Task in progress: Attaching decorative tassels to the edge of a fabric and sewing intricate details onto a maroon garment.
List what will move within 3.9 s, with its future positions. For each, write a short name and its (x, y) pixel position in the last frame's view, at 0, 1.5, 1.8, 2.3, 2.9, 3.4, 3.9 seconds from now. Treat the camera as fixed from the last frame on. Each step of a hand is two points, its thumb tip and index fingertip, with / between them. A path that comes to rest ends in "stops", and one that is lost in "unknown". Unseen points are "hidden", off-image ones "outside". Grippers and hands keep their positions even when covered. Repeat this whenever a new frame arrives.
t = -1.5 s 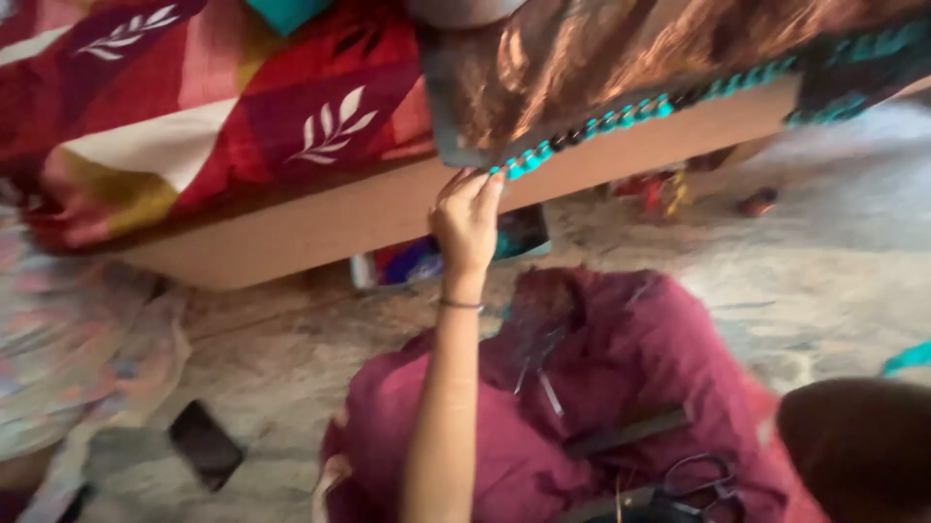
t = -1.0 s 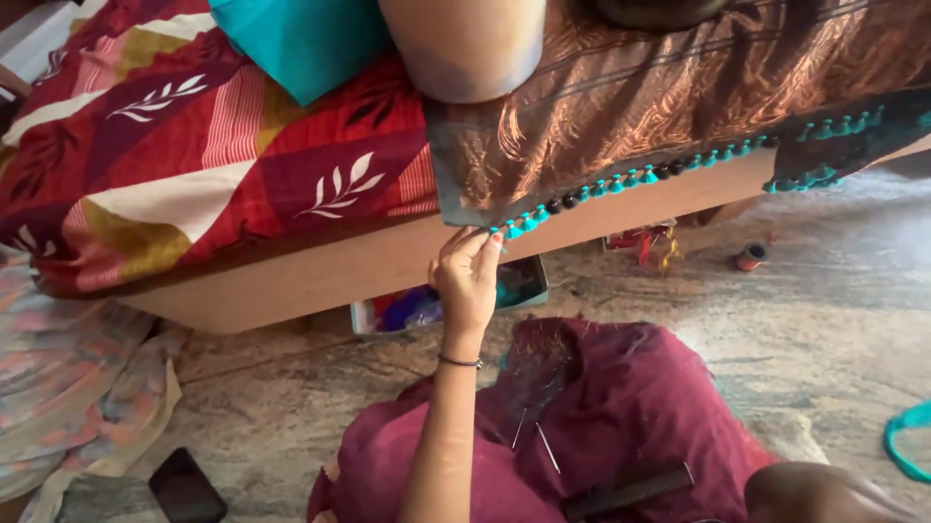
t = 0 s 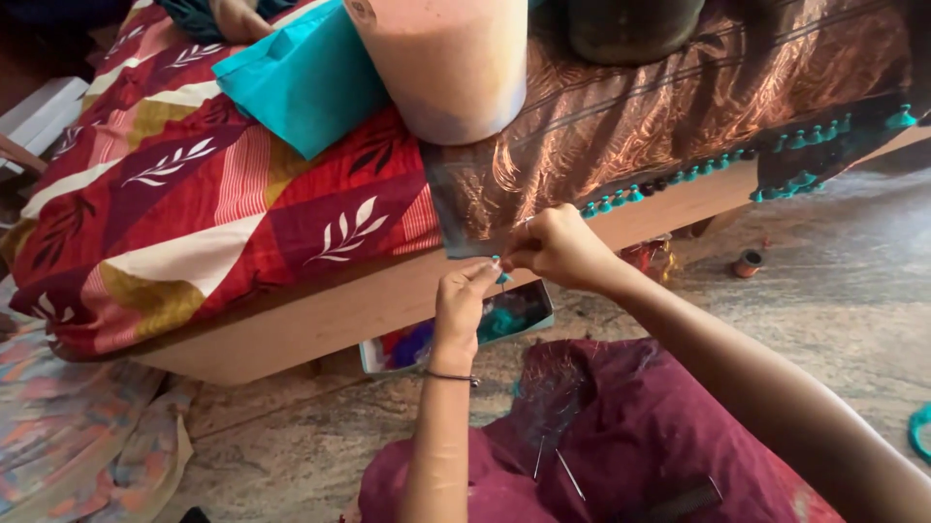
right hand: (508, 261)/(506, 256) (508, 277)/(504, 267) (531, 269)/(513, 260) (516, 279)/(503, 265) (511, 268)/(489, 257) (516, 272)/(513, 265) (516, 274)/(507, 262)

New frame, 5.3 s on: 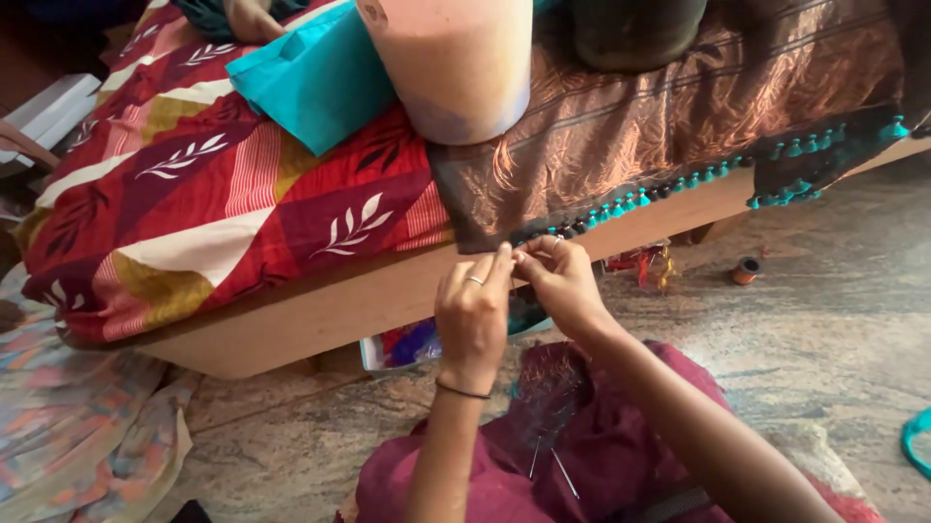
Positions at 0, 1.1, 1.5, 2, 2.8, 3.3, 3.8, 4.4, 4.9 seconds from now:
copper brocade fabric with teal tassels: (640, 128) (642, 125) (645, 123) (644, 124) (637, 124) (638, 125) (632, 137) (644, 133) (665, 144)
left hand: (506, 267)/(506, 244) (501, 258)/(504, 261) (497, 253)/(498, 258) (505, 250)/(504, 246) (502, 247)/(499, 250) (498, 245)/(495, 249) (500, 245)/(519, 266) (494, 251)/(508, 248) (519, 247)/(508, 261)
right hand: (516, 252)/(512, 258) (519, 264)/(521, 262) (524, 266)/(529, 269) (522, 251)/(523, 235) (519, 259)/(516, 257) (527, 252)/(525, 252) (538, 235)/(532, 236) (546, 275)/(546, 274) outside

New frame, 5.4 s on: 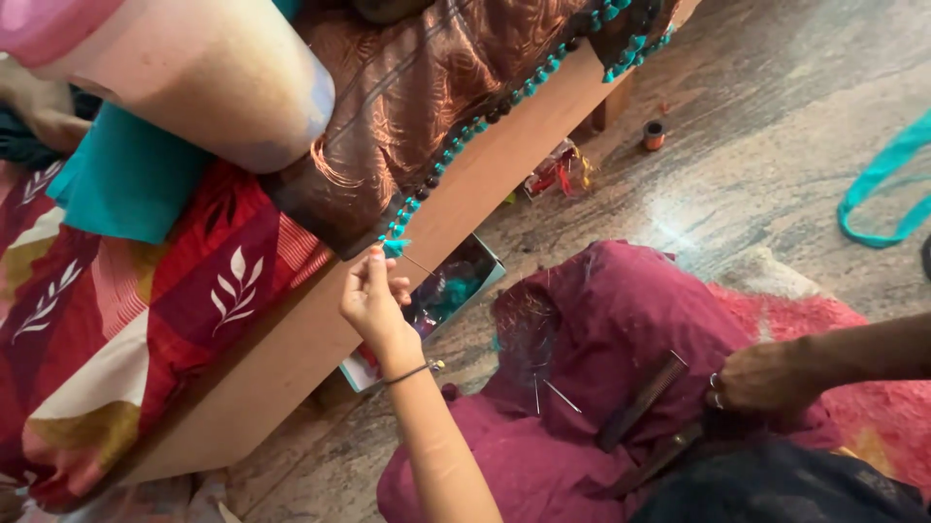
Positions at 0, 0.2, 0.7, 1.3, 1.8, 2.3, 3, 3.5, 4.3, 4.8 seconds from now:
black-handled scissors: (684, 443) (693, 422) (514, 287) (504, 283) (514, 234) (494, 209) (469, 195) (472, 206) (689, 423) (689, 423)
sewing needle with thread: hidden hidden hidden hidden hidden (408, 279) hidden hidden (604, 360) (675, 346)
left hand: (375, 252)/(382, 257) (370, 254)/(375, 255) (371, 268)/(376, 266) (380, 269)/(384, 272) (428, 280)/(416, 263) (416, 290)/(424, 292) (409, 301)/(412, 302) (409, 308)/(410, 300) (588, 373)/(588, 374) (544, 343)/(533, 326)
right hand: (770, 421)/(738, 405) (754, 414)/(725, 399) (564, 311)/(590, 318) (546, 313)/(568, 313) (569, 254)/(567, 221) (569, 177)/(543, 161) (533, 156)/(531, 144) (546, 162)/(535, 156) (691, 407)/(677, 393) (704, 282)/(694, 280)

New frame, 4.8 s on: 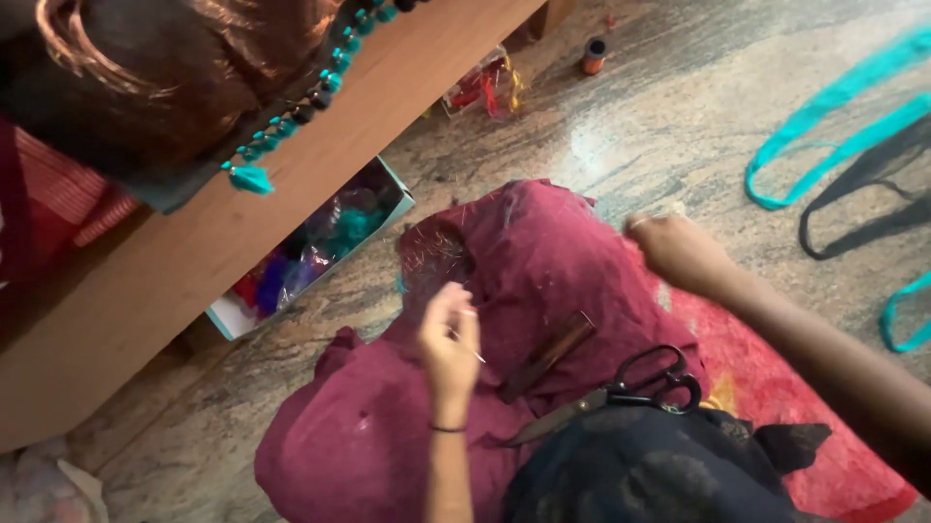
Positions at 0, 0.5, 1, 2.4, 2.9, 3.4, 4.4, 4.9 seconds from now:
black-handled scissors: (618, 395) (618, 395) (618, 395) (618, 395) (618, 395) (632, 410) (553, 283) (423, 141)
copper brocade fabric with teal tassels: (189, 73) (189, 73) outside outside outside outside outside outside
sewing needle with thread: (605, 313) (689, 295) stops
left hand: (470, 310)/(460, 290) (234, 221)/(227, 204) (257, 205)/(264, 199) (240, 215)/(246, 210) (240, 214)/(261, 214) (279, 189)/(295, 179) (268, 170)/(295, 178) (271, 187)/(293, 180)
right hand: (639, 248)/(630, 246) (542, 322)/(543, 298) (419, 238)/(382, 226) (254, 212)/(249, 211) (355, 294)/(357, 296) (656, 406)/(650, 392) (600, 308)/(594, 275) (487, 187)/(499, 127)

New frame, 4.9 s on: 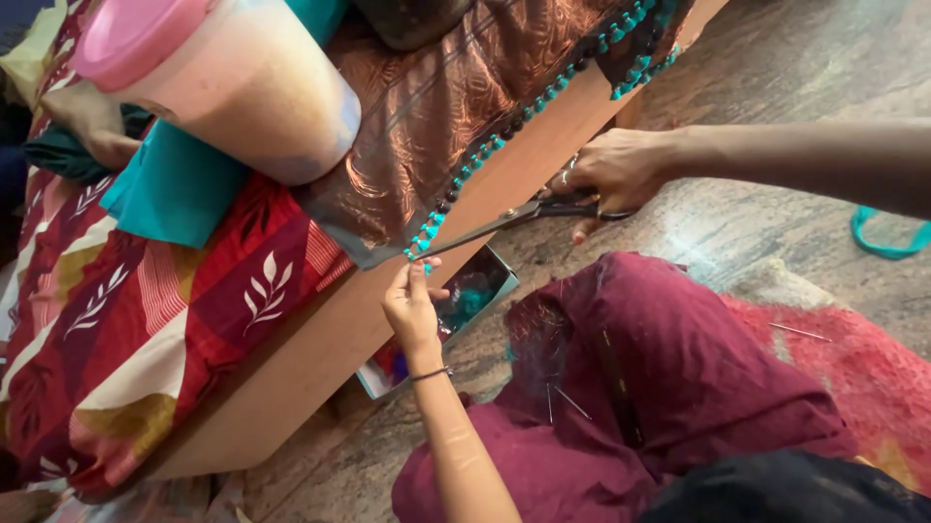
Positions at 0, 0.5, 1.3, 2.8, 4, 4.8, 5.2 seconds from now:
black-handled scissors: (535, 209) (510, 209) (505, 209) (709, 421) (637, 445) stops
copper brocade fabric with teal tassels: (458, 99) (458, 95) (461, 101) (474, 84) (486, 87) (490, 85) (472, 96)
left hand: (414, 261)/(428, 256) (418, 265)/(431, 257) (417, 269)/(432, 261) (432, 302)/(432, 308) (411, 267)/(405, 271) (428, 250)/(429, 241) (395, 265)/(400, 240)
right hand: (582, 245)/(587, 200) (556, 239)/(567, 193) (550, 240)/(564, 193) (785, 447)/(741, 421) (462, 193)/(459, 198) (451, 224)/(453, 215) (491, 233)/(493, 222)

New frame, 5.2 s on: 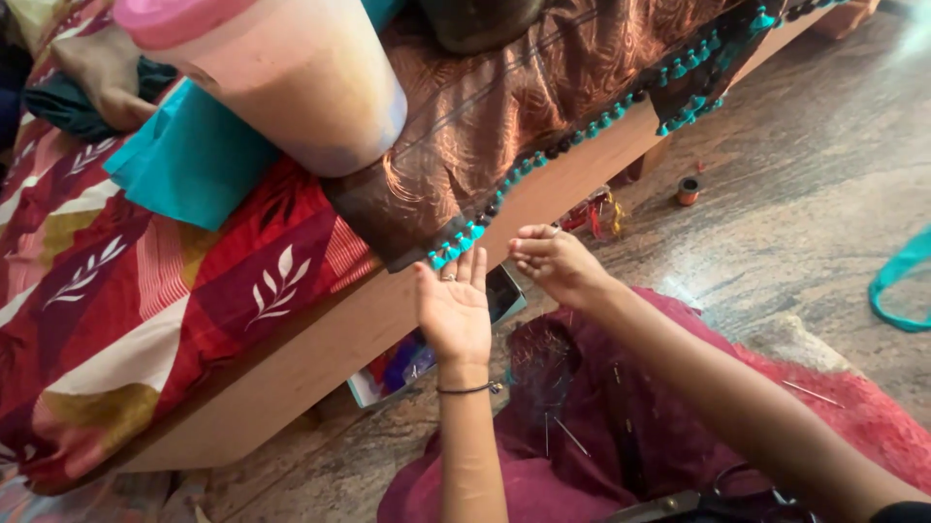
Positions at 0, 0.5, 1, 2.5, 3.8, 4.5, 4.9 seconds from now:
copper brocade fabric with teal tassels: (516, 99) (500, 135) (496, 119) (530, 103) (526, 101) (536, 97) (501, 90)
left hand: (425, 262)/(431, 236) (392, 271)/(402, 261) (382, 290)/(388, 282) (399, 291)/(405, 285) (401, 277)/(402, 281) (413, 279)/(408, 276) (450, 325)/(448, 310)
right hand: (520, 242)/(523, 231) (598, 335)/(597, 338) (533, 324)/(528, 323) (427, 274)/(427, 276) (432, 272)/(430, 275) (440, 264)/(436, 270) (513, 282)/(508, 277)

